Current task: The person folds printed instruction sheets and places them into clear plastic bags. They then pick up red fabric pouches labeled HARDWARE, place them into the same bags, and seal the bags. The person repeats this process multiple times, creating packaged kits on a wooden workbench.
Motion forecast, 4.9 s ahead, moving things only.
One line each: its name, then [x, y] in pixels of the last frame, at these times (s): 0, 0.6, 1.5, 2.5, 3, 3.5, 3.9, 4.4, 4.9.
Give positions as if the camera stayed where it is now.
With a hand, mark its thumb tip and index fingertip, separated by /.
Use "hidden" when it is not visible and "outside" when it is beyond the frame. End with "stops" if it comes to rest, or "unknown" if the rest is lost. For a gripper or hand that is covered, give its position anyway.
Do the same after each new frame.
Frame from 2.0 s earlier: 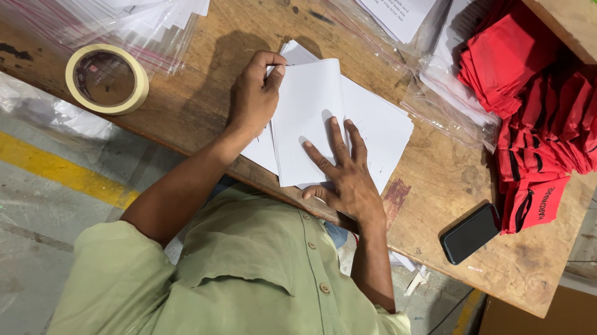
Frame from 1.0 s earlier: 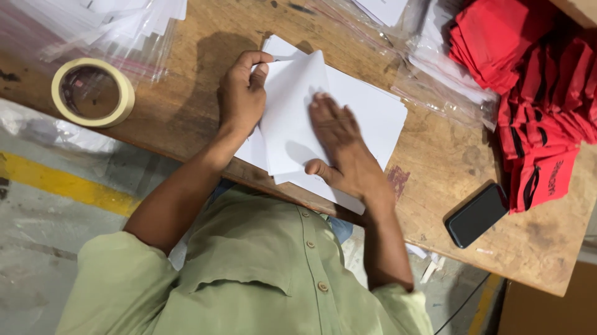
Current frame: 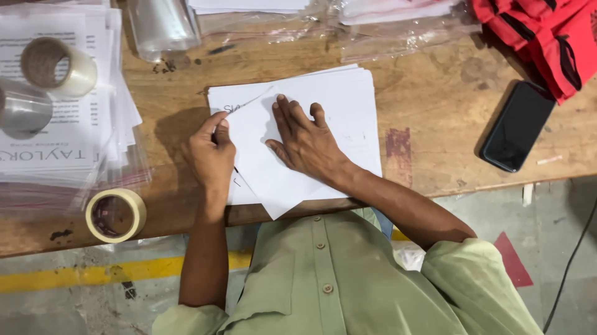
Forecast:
folded white instruction sheet: [272, 154] [273, 150] [277, 108] [263, 123] [263, 122] [266, 118] [262, 118] [269, 114] [263, 119]
left hand: [224, 121]/[223, 112] [220, 118]/[220, 112] [295, 167]/[290, 146] [276, 182]/[267, 170] [272, 179]/[262, 170] [275, 177]/[270, 160] [286, 159]/[276, 160] [274, 150]/[304, 125] [281, 154]/[305, 124]
right hand: [271, 141]/[282, 104] [327, 206]/[319, 175] [310, 117]/[311, 120] [285, 155]/[263, 131] [283, 161]/[266, 132] [284, 161]/[266, 129] [313, 149]/[319, 105] [331, 137]/[328, 107] [326, 161]/[316, 136]

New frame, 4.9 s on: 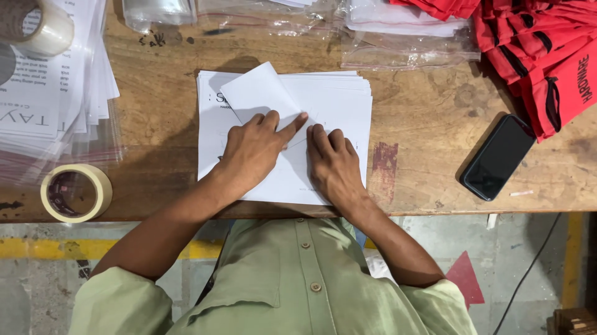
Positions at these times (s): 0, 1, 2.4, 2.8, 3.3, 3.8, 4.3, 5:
folded white instruction sheet: [263, 102] [262, 110] [158, 30] [227, 84] [358, 93] [309, 113] [314, 89] [328, 152]
red HARDWARE pouch: hidden hidden [294, 12] [272, 132] [241, 96] [245, 101] [254, 105] [253, 103]
left hand: [277, 141]/[305, 113] [262, 96]/[254, 63] [147, 63]/[152, 62] [180, 93]/[183, 88] [297, 127]/[298, 112] [289, 127]/[294, 120] [262, 160]/[264, 156] [282, 130]/[277, 134]
right hand: [320, 154]/[314, 128] [268, 109]/[291, 88] [352, 53]/[359, 42] [316, 126]/[329, 99] [355, 126]/[366, 87] [318, 125]/[310, 130] [315, 115]/[320, 116] [338, 174]/[348, 149]

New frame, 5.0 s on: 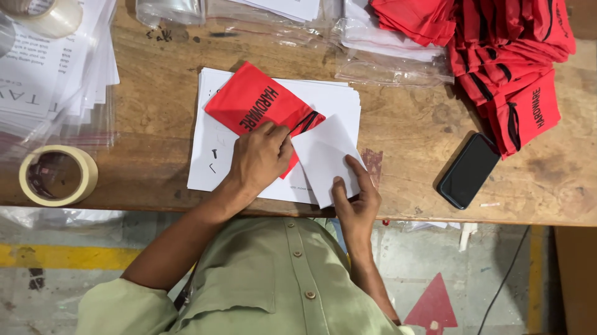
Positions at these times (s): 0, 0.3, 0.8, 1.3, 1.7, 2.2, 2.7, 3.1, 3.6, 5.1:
folded white instruction sheet: [328, 160] [319, 161] [313, 170] [313, 163] [318, 160] [328, 150] [318, 149] [296, 157] hidden hidden
red HARDWARE pouch: [261, 112] [265, 110] [272, 105] [276, 98] [295, 106] [289, 118] [284, 113] [288, 115] [292, 117] hidden
left hand: [287, 138]/[282, 141] [296, 136]/[291, 134] [308, 129]/[308, 123] [296, 147]/[306, 137] [301, 154]/[307, 142] [306, 161]/[316, 148] [301, 158]/[313, 136] [296, 167]/[291, 140] [278, 172]/[291, 161] [289, 175]/[293, 161]
right hand: [338, 180]/[346, 158] [331, 179]/[335, 157] [324, 182]/[320, 163] [322, 170]/[315, 162] [325, 161]/[329, 144] [322, 162]/[351, 141] [312, 158]/[335, 133] [322, 150]/[334, 151] [320, 146]/[331, 127] [334, 129]/[351, 98]

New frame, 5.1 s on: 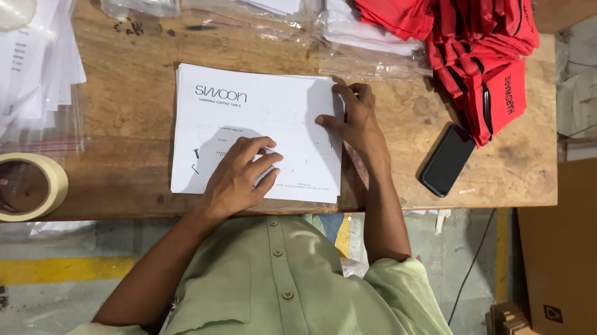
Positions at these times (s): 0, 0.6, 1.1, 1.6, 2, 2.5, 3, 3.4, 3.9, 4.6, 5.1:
Swoon printed text sheet: [275, 5] [275, 5] [275, 5] [275, 5] [275, 5] [275, 5] [275, 5] [275, 5] [275, 5] [275, 5] outside
left hand: [275, 174]/[279, 159] [306, 205]/[312, 174] [310, 197]/[306, 187] [307, 202]/[305, 186] [287, 159]/[279, 162] [308, 158]/[303, 159] [303, 145]/[298, 146] [290, 151]/[297, 146] [291, 156]/[296, 148] stops
right hand: [319, 122]/[335, 88] [324, 122]/[339, 97] [322, 120]/[337, 96] [324, 120]/[337, 96] [371, 122]/[368, 113] [304, 168]/[318, 135] [315, 165]/[357, 115] [382, 102]/[386, 89] [367, 10]/[377, 0] [286, 32]/outside [293, 11]/[287, 3]

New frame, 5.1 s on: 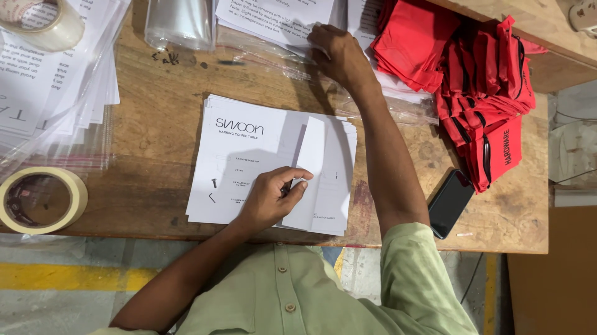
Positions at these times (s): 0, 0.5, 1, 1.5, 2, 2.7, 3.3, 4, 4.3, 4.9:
Swoon coffee table diagram sheet: [272, 162] [273, 155] [263, 155] [297, 167] [306, 161] [321, 179] [327, 177] [301, 153] [292, 160] [289, 162]
Swoon printed text sheet: [272, 13] [317, 29] [369, 174] [355, 195] [242, 154] [338, 193] [340, 190] hidden hidden hidden
left hand: [305, 186]/[309, 177] [301, 180]/[306, 172] [254, 159]/[256, 141] [330, 200]/[348, 185] [343, 237]/[349, 224] [262, 173]/[245, 141] [270, 173]/[232, 164] [226, 134]/[197, 120] [225, 131]/[197, 95] [221, 119]/[224, 117]
right hand: [315, 48]/[311, 40] [381, 65]/[391, 55] [428, 171]/[432, 176] [368, 159]/[370, 148] [358, 172]/[361, 160] [377, 172]/[383, 159] [379, 175]/[395, 162] [365, 170]/[389, 139] [353, 180]/[368, 151] [348, 202]/[367, 165]

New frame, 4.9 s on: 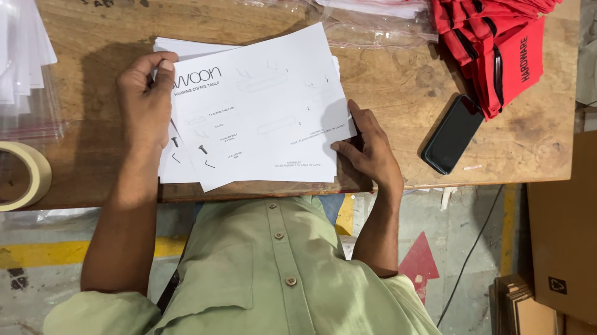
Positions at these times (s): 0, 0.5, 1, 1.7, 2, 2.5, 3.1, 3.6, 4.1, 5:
Swoon coffee table diagram sheet: [259, 107] [259, 109] [260, 98] [222, 111] [221, 113] [217, 113] [217, 121] [219, 126] [220, 124] [253, 68]
Swoon printed text sheet: hidden hidden hidden [222, 111] [221, 113] [217, 113] [217, 121] [219, 126] [220, 124] [253, 68]
left hand: [172, 62]/[177, 59] [173, 67]/[175, 59] [162, 72]/[165, 62] [149, 73]/[168, 63] [161, 82]/[163, 62] [160, 81]/[163, 66] [163, 85]/[165, 68] [168, 89]/[167, 72] [171, 91]/[167, 72] [262, 147]/[268, 125]
right hand: [332, 147]/[351, 102] [328, 152]/[347, 106] [317, 113]/[316, 101] [258, 171]/[232, 150] [259, 175]/[232, 151] [251, 180]/[228, 150] [212, 135]/[217, 82] [208, 102]/[224, 51] [262, 165]/[268, 127] [281, 104]/[290, 86]

